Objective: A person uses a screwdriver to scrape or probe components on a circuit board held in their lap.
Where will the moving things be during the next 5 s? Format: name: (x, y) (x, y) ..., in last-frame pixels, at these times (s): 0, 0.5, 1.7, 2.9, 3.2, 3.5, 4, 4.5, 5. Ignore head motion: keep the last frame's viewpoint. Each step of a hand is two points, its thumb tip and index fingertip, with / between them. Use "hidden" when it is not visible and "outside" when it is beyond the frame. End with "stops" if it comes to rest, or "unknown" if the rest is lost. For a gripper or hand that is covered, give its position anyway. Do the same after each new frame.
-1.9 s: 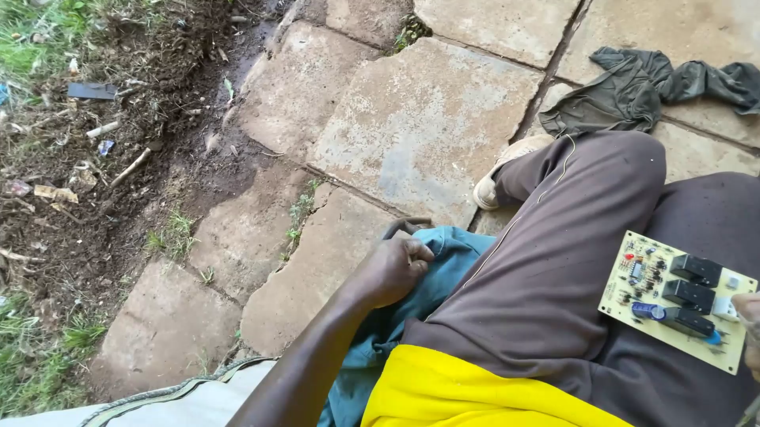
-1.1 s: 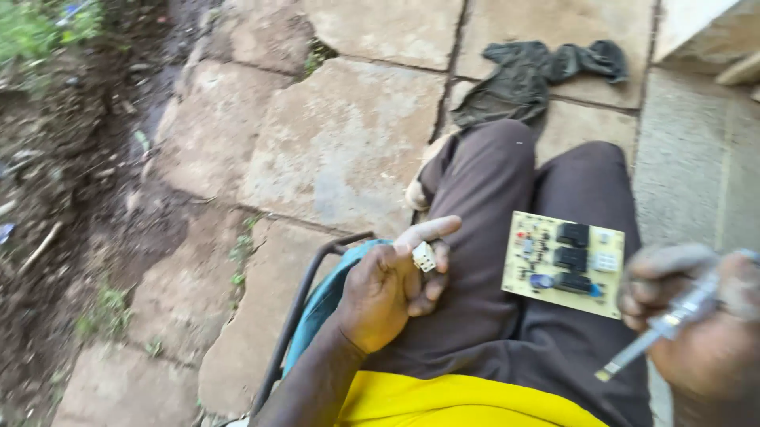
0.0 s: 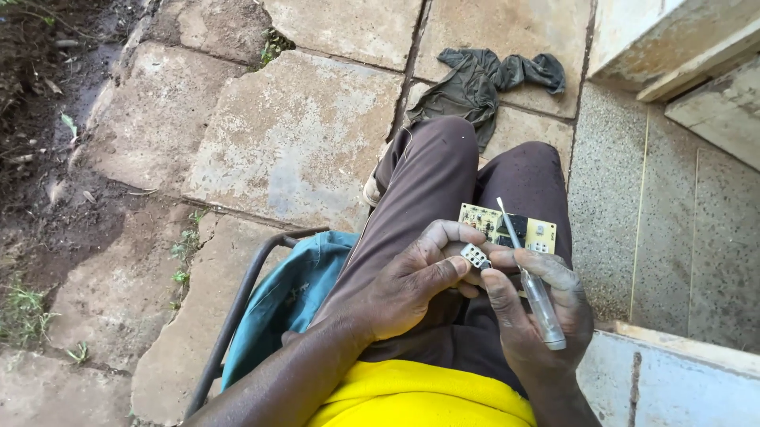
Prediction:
yellow circuit board: (508, 237) (508, 237) (509, 248) (516, 254) (518, 255) (516, 259) (534, 255) (512, 267) (509, 249)
small white plastic connector: (475, 256) (484, 258) (483, 248) (493, 271) (493, 272) (493, 271) (494, 265) (497, 263) (497, 260)
clear-handled screwdriver: (532, 281) (534, 281) (594, 250) (619, 254) (621, 257) (616, 260) (636, 295) (600, 316) (583, 302)
left hand: (463, 261)/(483, 241) (477, 265)/(494, 252) (481, 259)/(490, 243) (493, 281)/(495, 265) (490, 281)/(495, 264) (488, 280)/(495, 262) (494, 279)/(498, 258) stops
right hand: (493, 277)/(520, 258) (499, 274)/(528, 257) (560, 254)/(579, 213) (565, 267)/(602, 235) (565, 269)/(603, 236) (563, 272)/(602, 238) (591, 288)/(634, 265) (547, 323)/(581, 293) (535, 319)/(558, 285)

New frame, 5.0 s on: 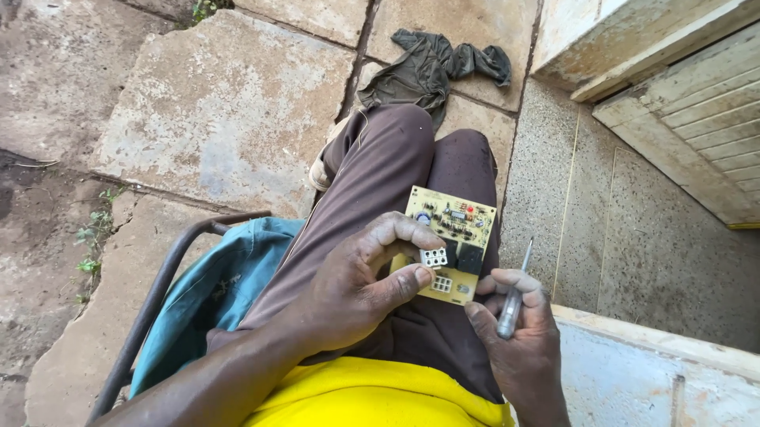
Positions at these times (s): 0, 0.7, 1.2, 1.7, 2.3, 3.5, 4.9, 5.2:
yellow circuit board: (446, 244) (430, 237) (442, 257) (438, 261) (443, 260) stops
small white plastic connector: (433, 256) (414, 226) (420, 261) (418, 267) (420, 262) (447, 258) (447, 267) (446, 266)
clear-handled screwdriver: (514, 294) (508, 279) (538, 306) (533, 302) (529, 301) (542, 288) (534, 292) (522, 292)
left hand: (429, 271)/(437, 251) (414, 237)/(413, 219) (422, 271)/(423, 251) (408, 282)/(422, 264) (408, 265)/(426, 260) (440, 258)/(457, 247) (443, 270)/(456, 255) (441, 270)/(453, 257)
right hand: (469, 311)/(493, 277) (468, 295)/(491, 254) (534, 304)/(510, 297) (524, 296)/(504, 291) (511, 292)/(494, 289) (529, 281)/(511, 279) (515, 281)/(495, 289) (501, 282)/(488, 283)

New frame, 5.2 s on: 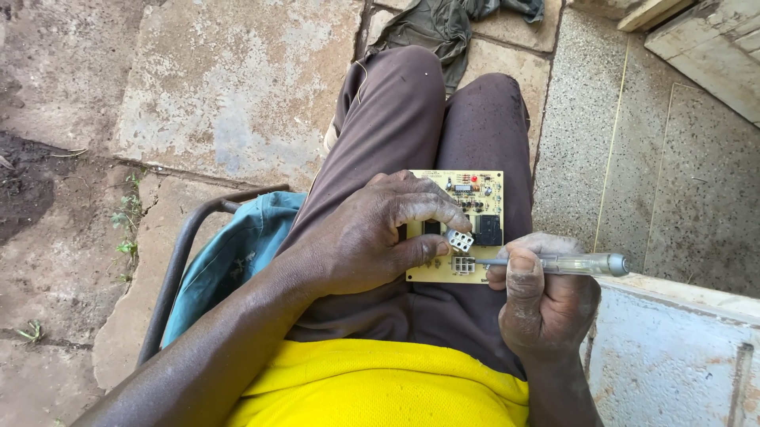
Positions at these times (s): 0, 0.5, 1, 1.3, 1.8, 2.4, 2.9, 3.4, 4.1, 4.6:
clear-handled screwdriver: (553, 263) (557, 270) (540, 276) (539, 251) (571, 287) (573, 282) (569, 295) (555, 296) (567, 270) (557, 236)
right hand: (528, 253)/(512, 254) (527, 261)/(518, 260) (503, 270)/(509, 255) (501, 248)/(497, 249) (539, 275)/(535, 273) (543, 273)/(537, 273) (522, 280)/(544, 271) (504, 276)/(523, 271) (527, 254)/(524, 251) (567, 224)/(535, 223)

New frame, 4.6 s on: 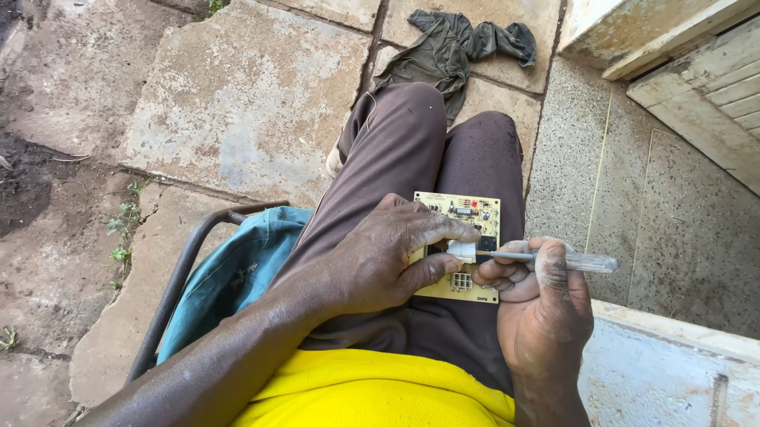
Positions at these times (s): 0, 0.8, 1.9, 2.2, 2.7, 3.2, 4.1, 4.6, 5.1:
small white plastic connector: (462, 250) (486, 269) (484, 267) (483, 267) (481, 263) (468, 251) (468, 254) (458, 261) (458, 261)
clear-handled screwdriver: (547, 259) (527, 252) (573, 277) (577, 290) (578, 302) (565, 302) (567, 305) (560, 270) (566, 285)
left hand: (458, 264)/(477, 238) (493, 292)/(506, 257) (491, 288)/(496, 252) (492, 288)/(495, 252) (484, 281)/(494, 255) (476, 268)/(497, 251) (475, 271)/(487, 254) (462, 276)/(462, 269) (456, 272)/(471, 272)
right hand: (557, 248)/(528, 246) (560, 235)/(531, 240) (590, 267)/(548, 264) (577, 272)/(563, 277) (562, 285)/(540, 283) (528, 288)/(519, 261) (544, 283)/(515, 264) (543, 247)/(505, 251) (526, 273)/(511, 267)

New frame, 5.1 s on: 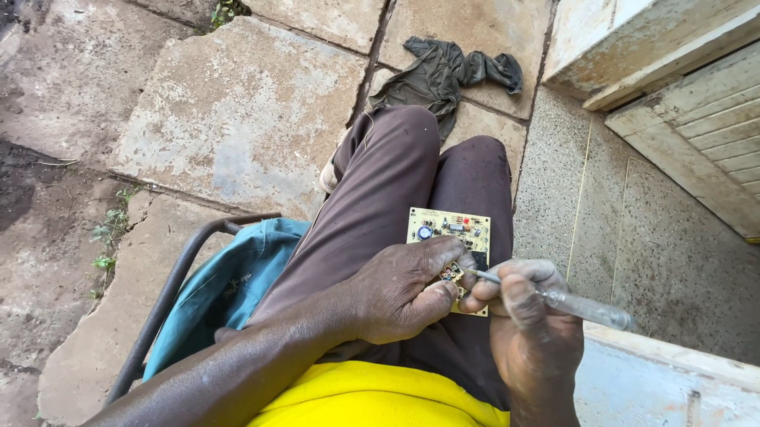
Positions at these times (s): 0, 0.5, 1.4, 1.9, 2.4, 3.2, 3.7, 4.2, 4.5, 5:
small white plastic connector: (452, 273) (455, 275) (449, 279) (450, 271) (455, 260) (453, 265) (453, 261) (447, 256) (444, 258) (441, 254)
clear-handled screwdriver: (551, 298) (533, 305) (510, 294) (533, 311) (550, 328) (562, 286) (556, 281) (538, 295) (521, 314) (494, 334)
left hand: (451, 283)/(465, 283) (452, 297)/(467, 279) (450, 291)/(458, 277) (446, 286)/(464, 278) (465, 278)/(461, 256) (456, 272)/(455, 250) (446, 271)/(441, 251) stops
right hand: (515, 286)/(501, 280) (481, 279)/(494, 258) (466, 270)/(468, 256) (502, 285)/(507, 239) (502, 304)/(496, 284) (515, 264)/(492, 268) (509, 255)/(488, 263) (484, 266)/(475, 265) (474, 278)/(467, 288) (443, 290)/(453, 281)

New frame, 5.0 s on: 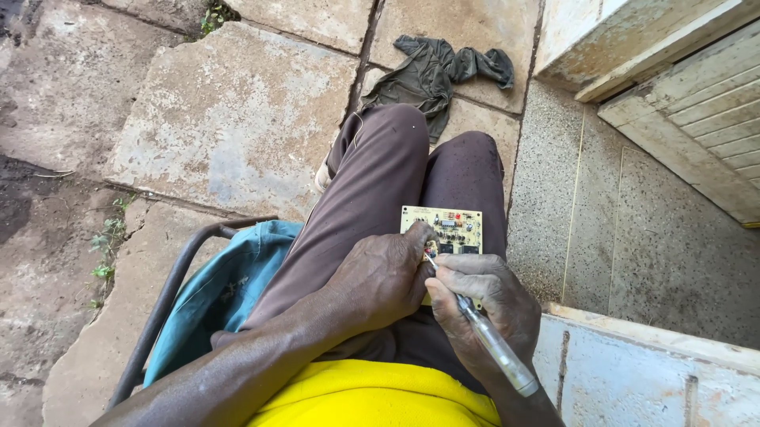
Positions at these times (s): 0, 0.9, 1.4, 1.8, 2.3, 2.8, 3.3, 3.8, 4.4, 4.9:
small white plastic connector: (430, 250) (434, 250) (432, 247) (432, 247) (431, 257) (437, 270) (432, 270) (428, 281) (425, 288) (427, 279)
clear-handled screwdriver: (481, 326) (525, 300) (512, 309) (505, 317) (494, 334) (530, 301) (525, 309) (520, 290) (512, 340) (526, 334)
left hand: (435, 265)/(425, 247) (439, 261)/(447, 242) (443, 262)/(429, 244) (446, 263)/(433, 246) (437, 277)/(437, 263) (442, 287)/(444, 264) (437, 287)/(437, 272) (442, 296)/(428, 283) (447, 308)/(429, 303) (447, 301)/(434, 295)
right hand: (430, 285)/(439, 276) (506, 279)/(467, 268) (458, 283)/(452, 262) (453, 281)/(460, 279) (445, 288)/(447, 284) (475, 287)/(481, 283) (467, 292)/(478, 292) (468, 289)/(475, 291) (445, 322)/(454, 318) (464, 316)/(474, 309)

